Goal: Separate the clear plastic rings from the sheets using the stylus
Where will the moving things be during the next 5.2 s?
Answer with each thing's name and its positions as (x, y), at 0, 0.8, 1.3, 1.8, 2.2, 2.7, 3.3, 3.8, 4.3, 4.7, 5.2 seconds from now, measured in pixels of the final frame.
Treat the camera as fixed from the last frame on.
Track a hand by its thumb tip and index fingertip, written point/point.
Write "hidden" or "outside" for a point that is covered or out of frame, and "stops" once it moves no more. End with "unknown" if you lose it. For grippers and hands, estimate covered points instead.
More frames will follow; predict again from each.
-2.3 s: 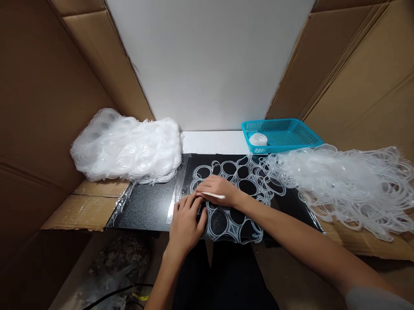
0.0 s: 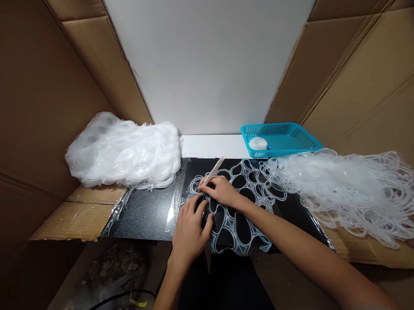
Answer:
white stylus: (213, 172) (209, 189) (215, 173) (215, 175) (215, 175) (215, 176) (216, 177) (215, 175) (215, 188) (215, 196) (233, 163)
left hand: (209, 214)/(211, 202) (207, 218)/(211, 205) (205, 216)/(204, 202) (205, 214)/(204, 200) (204, 215)/(205, 202) (205, 215)/(206, 201) (205, 214)/(206, 202) (205, 215)/(205, 202) (205, 213)/(207, 200) (205, 213)/(207, 201) (205, 227)/(207, 231)
right hand: (198, 186)/(198, 190) (198, 188)/(194, 188) (198, 187)/(196, 189) (198, 189)/(197, 193) (198, 190)/(197, 192) (198, 191)/(197, 194) (199, 191)/(197, 194) (199, 190)/(197, 193) (199, 195)/(195, 199) (199, 194)/(196, 196) (218, 163)/(214, 164)

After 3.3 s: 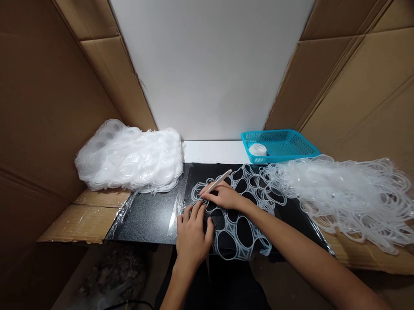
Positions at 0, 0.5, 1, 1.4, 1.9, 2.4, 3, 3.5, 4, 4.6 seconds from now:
white stylus: (218, 182) (217, 179) (217, 193) (217, 200) (234, 168) (251, 156) (245, 154) (246, 153) (253, 152) (232, 176)
clear plastic sheet with round holes: (235, 218) (236, 217) (236, 219) (236, 220) (233, 215) (234, 212) (232, 207) (232, 206) (231, 208) (228, 208)
clear plastic ring: hidden hidden hidden hidden (219, 175) (221, 168) (223, 164) (220, 161) stops
left hand: (208, 218)/(208, 206) (207, 218)/(207, 206) (208, 216)/(209, 203) (208, 217)/(209, 205) (208, 230)/(210, 235) (205, 217)/(202, 210) (223, 162)/(219, 167) (222, 164)/(220, 156) (216, 161)/(214, 165) (221, 161)/(221, 167)
right hand: (202, 195)/(199, 198) (202, 194)/(200, 197) (202, 199)/(198, 202) (201, 197)/(199, 199) (220, 167)/(216, 169) (228, 158)/(225, 162) (225, 157)/(221, 162) (227, 156)/(223, 162) (231, 153)/(227, 158) (217, 167)/(221, 162)

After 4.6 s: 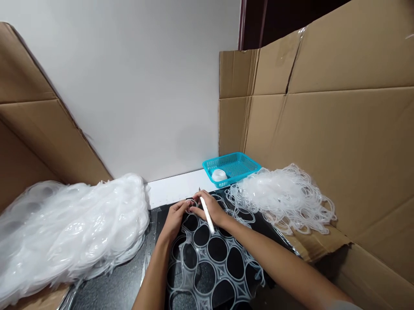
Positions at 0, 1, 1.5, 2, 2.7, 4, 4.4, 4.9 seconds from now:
white stylus: (207, 214) (208, 217) (223, 177) (227, 164) (225, 170) (217, 175) (217, 170) (221, 171)
clear plastic sheet with round holes: (212, 254) (213, 265) (220, 253) stops
clear plastic ring: (192, 204) (188, 210) (213, 176) (217, 170) (219, 174) stops
left hand: (192, 202)/(194, 207) (190, 207)/(190, 215) (198, 211)/(198, 207) (198, 211)/(201, 211) stops
right hand: (191, 209)/(193, 202) (190, 214)/(189, 208) (212, 176)/(212, 177) (219, 167)/(220, 169) (217, 169)/(219, 170) (216, 173)/(216, 173) (217, 173)/(216, 174) (218, 173)/(220, 175)

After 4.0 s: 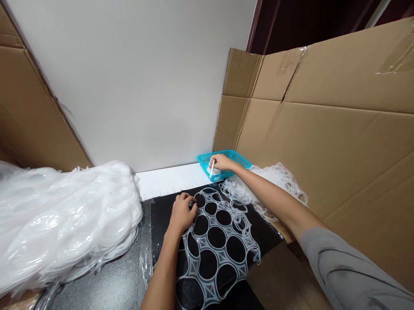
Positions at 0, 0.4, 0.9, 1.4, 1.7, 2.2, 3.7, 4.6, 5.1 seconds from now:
white stylus: (212, 168) (212, 164) (216, 165) (215, 165) (219, 159) (222, 159) (222, 155) (218, 164) (216, 174)
clear plastic ring: (213, 169) (212, 169) (213, 169) (213, 169) (214, 168) (221, 165) (225, 163) (214, 168) (212, 169)
right hand: (211, 167)/(211, 166) (212, 167)/(211, 168) (213, 167)/(215, 169) (209, 163)/(212, 170) (212, 158)/(212, 165) (218, 158)/(220, 160) (226, 155)/(225, 154) (214, 162)/(214, 163) (214, 171)/(212, 169)

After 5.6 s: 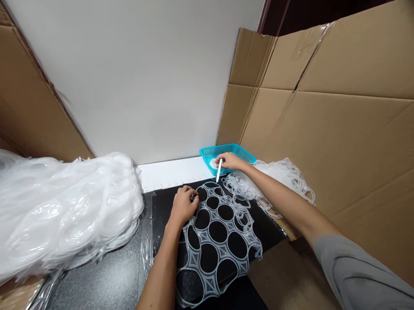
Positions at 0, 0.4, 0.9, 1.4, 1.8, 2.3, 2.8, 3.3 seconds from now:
white stylus: (219, 170) (220, 161) (221, 247) (280, 143) (277, 159) (260, 172) (262, 162) (258, 167)
clear plastic sheet with round holes: (218, 235) (218, 235) (210, 239) (278, 167) (272, 175) (265, 180) (270, 177) (263, 181)
left hand: (196, 197)/(199, 197) (196, 197)/(199, 197) (195, 191)/(197, 192) (190, 191)/(191, 191) (190, 192)/(191, 193) (192, 192)/(192, 194) stops
right hand: (217, 167)/(215, 165) (218, 159)/(218, 158) (219, 254)/(209, 224) (280, 141)/(280, 139) (279, 151)/(280, 152) (263, 171)/(262, 170) (277, 161)/(275, 160) (271, 166)/(268, 165)

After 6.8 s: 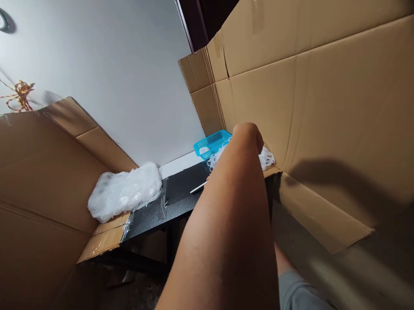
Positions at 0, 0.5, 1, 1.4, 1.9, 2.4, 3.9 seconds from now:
white stylus: (200, 187) (200, 187) (200, 187) (200, 187) (200, 187) (200, 187) (187, 184)
clear plastic ring: hidden hidden hidden hidden hidden (133, 191) (181, 179)

